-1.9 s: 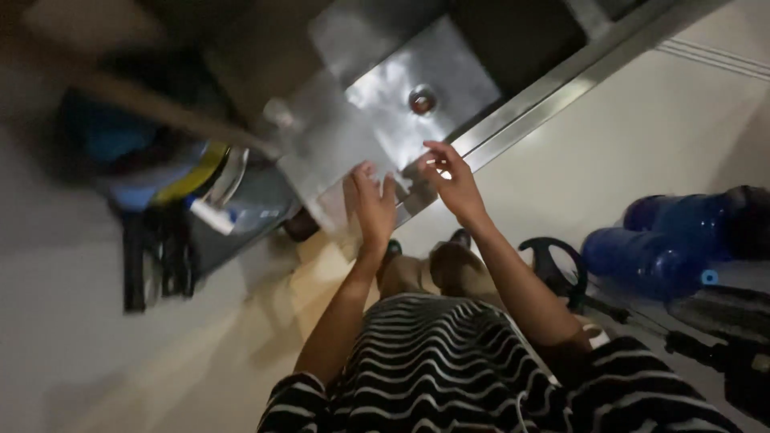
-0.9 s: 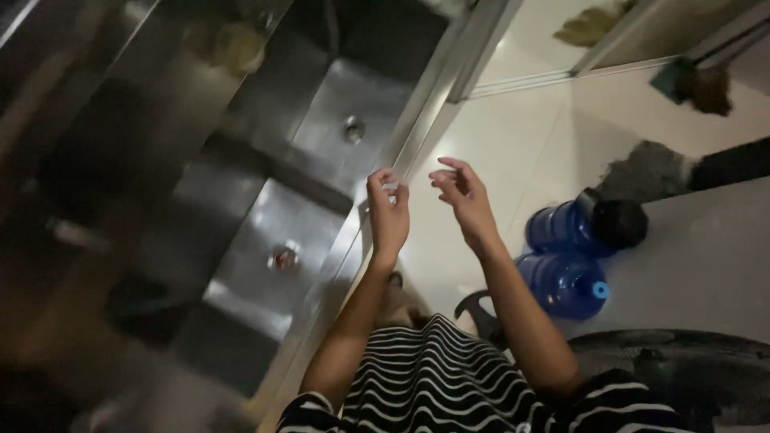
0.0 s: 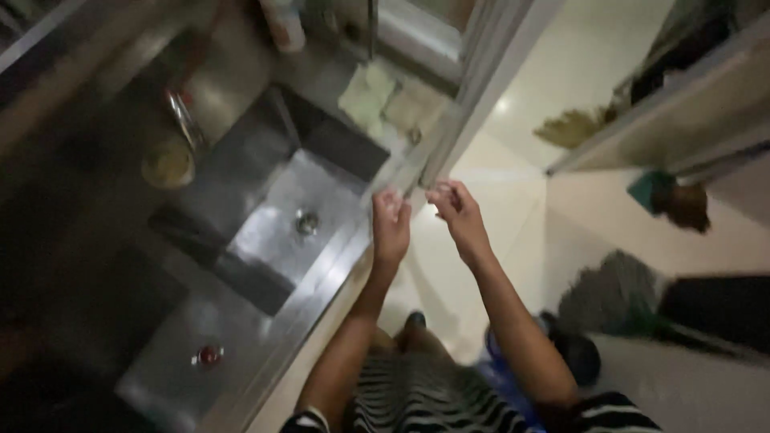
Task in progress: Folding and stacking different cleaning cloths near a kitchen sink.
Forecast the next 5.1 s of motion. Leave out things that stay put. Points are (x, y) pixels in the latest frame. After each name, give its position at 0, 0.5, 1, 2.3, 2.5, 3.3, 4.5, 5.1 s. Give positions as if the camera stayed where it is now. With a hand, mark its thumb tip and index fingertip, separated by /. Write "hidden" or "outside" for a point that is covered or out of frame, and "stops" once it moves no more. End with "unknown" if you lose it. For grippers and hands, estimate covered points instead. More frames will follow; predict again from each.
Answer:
beige cleaning cloth: (414, 109) (414, 109) (447, 112) (419, 96) (421, 100) (453, 123) (449, 121) (440, 110)
left hand: (408, 201)/(395, 189) (428, 150)/(426, 146) (455, 127)/(441, 137) (414, 60)/(412, 62) (405, 64)/(400, 70) (456, 129)/(461, 136) (454, 91)/(469, 77) (431, 108)/(427, 108)
right hand: (433, 194)/(435, 181) (453, 132)/(450, 121) (483, 104)/(491, 106) (460, 85)/(441, 77) (471, 73)/(457, 74) (481, 44)/(482, 9) (477, 60)/(473, 58) (487, 47)/(477, 44)

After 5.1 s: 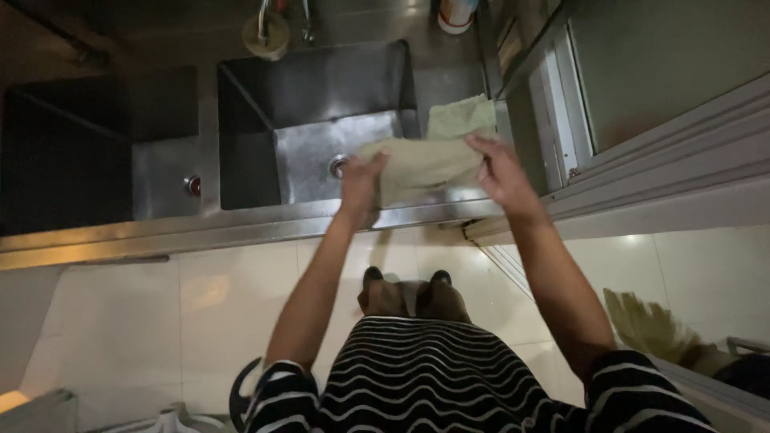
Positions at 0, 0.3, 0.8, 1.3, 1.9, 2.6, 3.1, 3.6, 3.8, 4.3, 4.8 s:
beige cleaning cloth: (421, 166) (416, 160) (407, 158) (401, 147) (422, 136) (412, 197) (409, 145) (404, 112) (414, 124) (443, 168) (440, 193)
left hand: (385, 155)/(389, 153) (370, 146)/(363, 144) (352, 115)/(357, 114) (336, 121)/(326, 119) (342, 106)/(336, 95) (362, 214)/(362, 217) (333, 121)/(323, 105) (326, 106)/(315, 79) (334, 102)/(332, 98) (365, 200)/(368, 190) (376, 201)/(376, 205)
right hand: (468, 147)/(464, 138) (488, 132)/(484, 128) (471, 142)/(454, 148) (485, 129)/(484, 113) (499, 117)/(497, 103) (468, 188)/(466, 187) (507, 98)/(503, 83) (492, 92)/(492, 56) (502, 87)/(505, 75) (535, 175)/(527, 175) (502, 183)/(502, 187)

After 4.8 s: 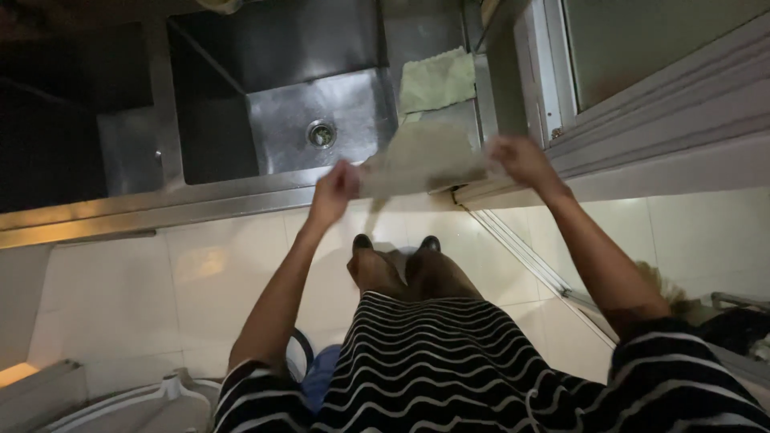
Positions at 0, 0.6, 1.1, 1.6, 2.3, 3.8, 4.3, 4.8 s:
beige cleaning cloth: (421, 162) (407, 153) (383, 164) (377, 164) (205, 238) (6, 400) outside outside
left hand: (353, 175)/(354, 178) (388, 178)/(374, 179) (397, 171)/(395, 179) (354, 144)/(351, 140) (258, 178)/(245, 150) (82, 276)/(61, 266) (95, 302)/(31, 283) (106, 313)/(84, 293)
right hand: (486, 148)/(486, 152) (437, 148)/(437, 126) (410, 163)/(423, 152) (408, 117)/(395, 130) (313, 161)/(299, 121) (150, 223)/(143, 216) (139, 232)/(129, 222) (147, 257)/(127, 240)

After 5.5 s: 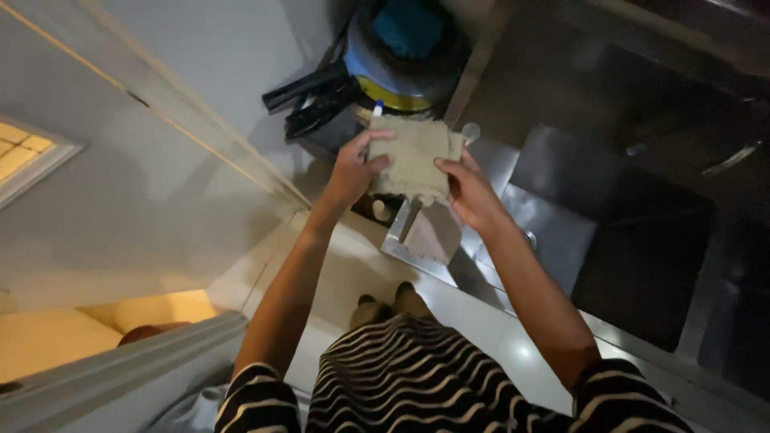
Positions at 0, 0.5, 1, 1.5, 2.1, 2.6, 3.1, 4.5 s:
beige cleaning cloth: (413, 158) (449, 140) (484, 120) (506, 94) (499, 79) (499, 79) hidden hidden
left hand: (391, 157)/(395, 134) (414, 142)/(421, 116) (447, 120)/(458, 99) (459, 109)/(465, 82) (474, 150)/(479, 133) (506, 256)/(518, 236) (538, 341)/(559, 322) outside
right hand: (440, 155)/(437, 135) (458, 155)/(459, 137) (492, 140)/(498, 131) (496, 135)/(523, 125) (488, 181)/(511, 166) (524, 297)/(550, 286) (547, 389)/(575, 385) outside

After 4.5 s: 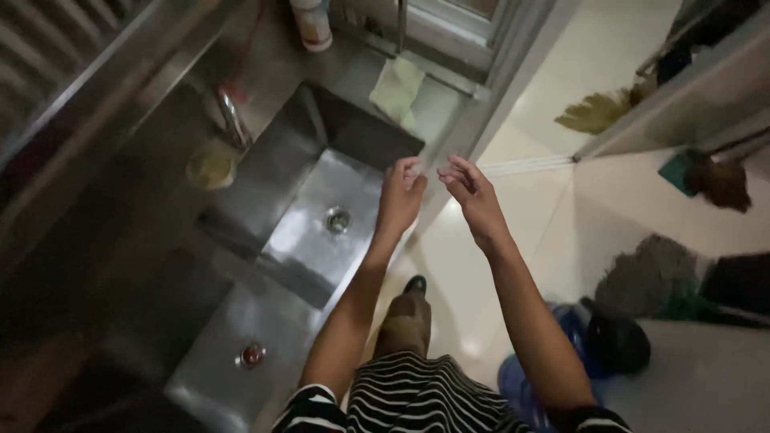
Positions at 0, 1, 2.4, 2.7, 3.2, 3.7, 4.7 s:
light green cleaning cloth: (397, 90) (441, 88) (300, 285) (273, 299) (292, 305) (281, 289) (280, 282)
left hand: (424, 178)/(416, 163) (437, 128)/(422, 127) (300, 280)/(294, 286) (289, 297)/(279, 287) (274, 301)/(260, 305) (264, 292)/(263, 270) (250, 331)/(270, 284)
right hand: (448, 180)/(449, 158) (479, 100)/(466, 95) (299, 251)/(291, 248) (303, 280)/(265, 271) (274, 282)/(273, 272) (261, 272)/(236, 263) (260, 228)/(245, 223)

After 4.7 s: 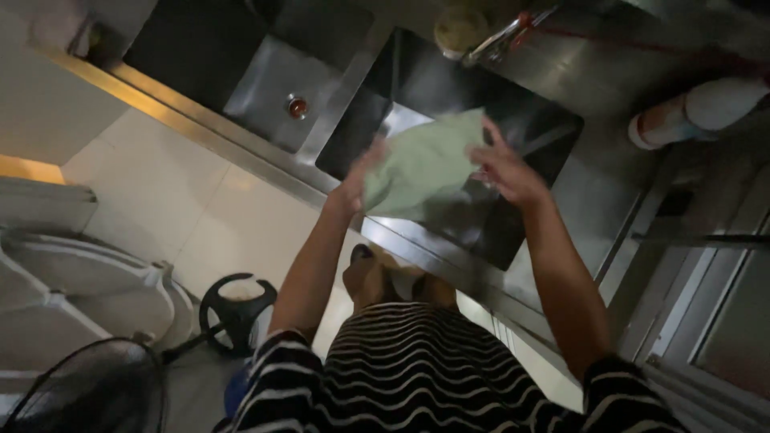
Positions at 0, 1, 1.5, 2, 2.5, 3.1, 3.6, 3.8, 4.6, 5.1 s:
light green cleaning cloth: (423, 166) (425, 139) (422, 129) (416, 129) (413, 129) (429, 134) (428, 142) (423, 140) (422, 168) (430, 165)
left hand: (372, 140)/(413, 150) (370, 140)/(365, 107) (368, 113)/(354, 85) (361, 129)/(352, 106) (353, 119)/(338, 113) (422, 141)/(416, 148) (419, 144)/(417, 151) (425, 151)/(417, 150) (403, 160)/(405, 155) (398, 155)/(400, 149)
right hand: (479, 140)/(475, 119) (479, 133)/(482, 103) (478, 113)/(477, 100) (470, 124)/(469, 99) (470, 110)/(474, 101) (431, 139)/(438, 139) (423, 157)/(425, 144) (431, 161)/(426, 149) (445, 171)/(435, 156) (452, 166)/(448, 150)

